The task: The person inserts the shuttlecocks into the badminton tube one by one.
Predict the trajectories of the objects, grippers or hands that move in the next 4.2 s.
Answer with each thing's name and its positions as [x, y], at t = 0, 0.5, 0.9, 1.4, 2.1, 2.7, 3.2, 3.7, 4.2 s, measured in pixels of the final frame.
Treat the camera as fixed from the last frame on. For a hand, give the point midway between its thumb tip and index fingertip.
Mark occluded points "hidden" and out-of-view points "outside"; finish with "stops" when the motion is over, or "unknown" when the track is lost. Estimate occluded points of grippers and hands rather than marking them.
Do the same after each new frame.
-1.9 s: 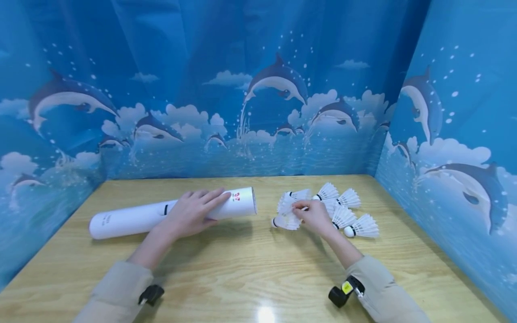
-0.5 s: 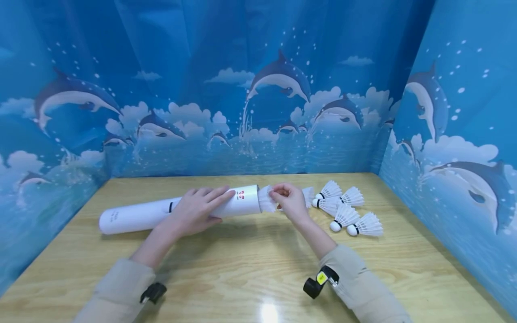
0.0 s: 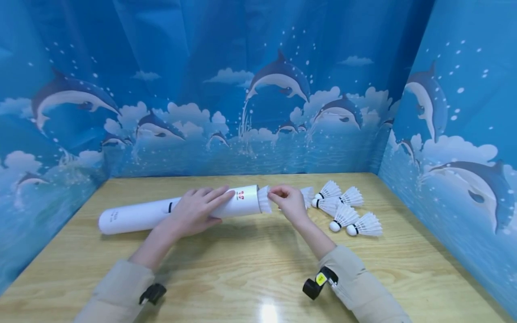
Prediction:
right hand: [267, 194] [261, 195] [262, 195] [261, 196] [261, 196] [281, 192] [310, 192] [345, 196] [372, 204]

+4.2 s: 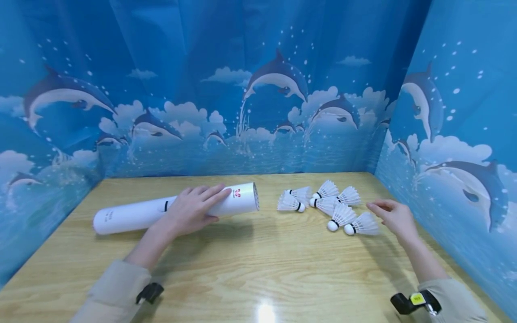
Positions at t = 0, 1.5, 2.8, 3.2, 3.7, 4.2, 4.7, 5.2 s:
white shuttlecock: [363, 225] [351, 209] [261, 197] [261, 196] hidden hidden hidden hidden
right hand: [369, 203] [357, 205] [263, 194] [263, 191] [259, 194] [259, 198] [277, 200] [318, 201]

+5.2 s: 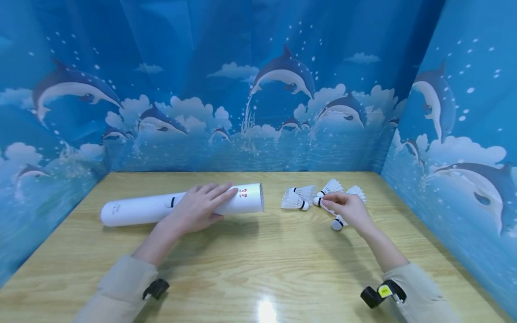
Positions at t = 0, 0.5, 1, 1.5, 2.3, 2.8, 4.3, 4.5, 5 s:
white shuttlecock: [341, 221] [341, 221] [346, 218] [346, 212] [294, 192] [270, 195] hidden hidden hidden
right hand: [323, 200] [353, 201] [353, 213] [353, 209] [304, 191] [276, 195] [260, 202] [260, 203] [262, 206]

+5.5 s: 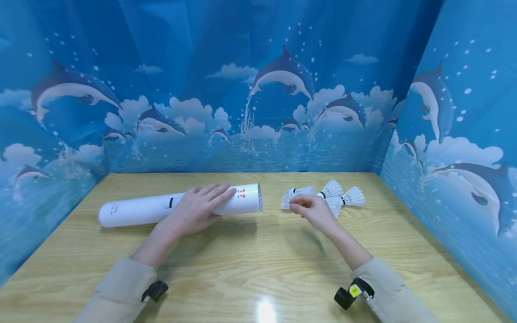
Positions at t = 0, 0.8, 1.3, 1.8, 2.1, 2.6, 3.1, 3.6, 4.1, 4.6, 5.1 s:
white shuttlecock: [334, 206] [334, 206] [327, 205] [331, 204] [332, 199] [316, 194] [283, 195] [266, 199] [265, 198] [264, 198] hidden
right hand: [290, 205] [337, 201] [333, 208] [339, 204] [340, 199] [325, 195] [294, 198] [270, 200] [269, 198] [267, 197] [260, 201]

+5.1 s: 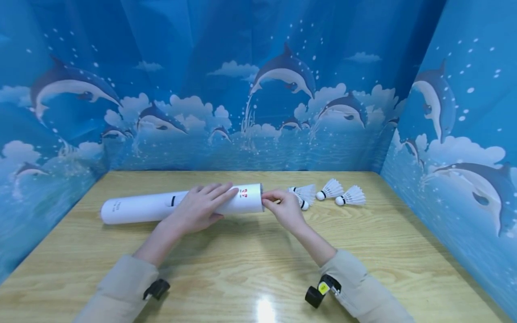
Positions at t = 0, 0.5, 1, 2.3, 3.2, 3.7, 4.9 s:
white shuttlecock: [351, 196] [351, 196] [351, 196] [351, 196] [359, 201] [358, 193] [279, 200]
right hand: [260, 200] [260, 203] [272, 202] [363, 191] [365, 200] [364, 193] [289, 200]

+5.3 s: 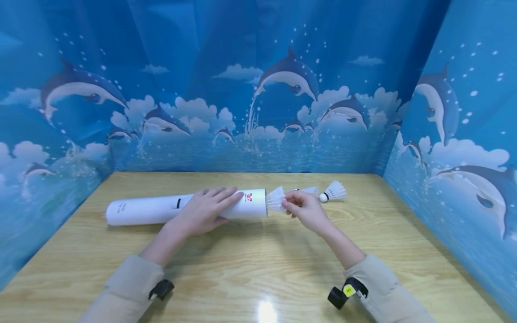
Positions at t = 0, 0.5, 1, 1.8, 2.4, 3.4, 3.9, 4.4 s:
right hand: [281, 202] [275, 203] [276, 200] [267, 204] [265, 206] [290, 204] [333, 191] [343, 186]

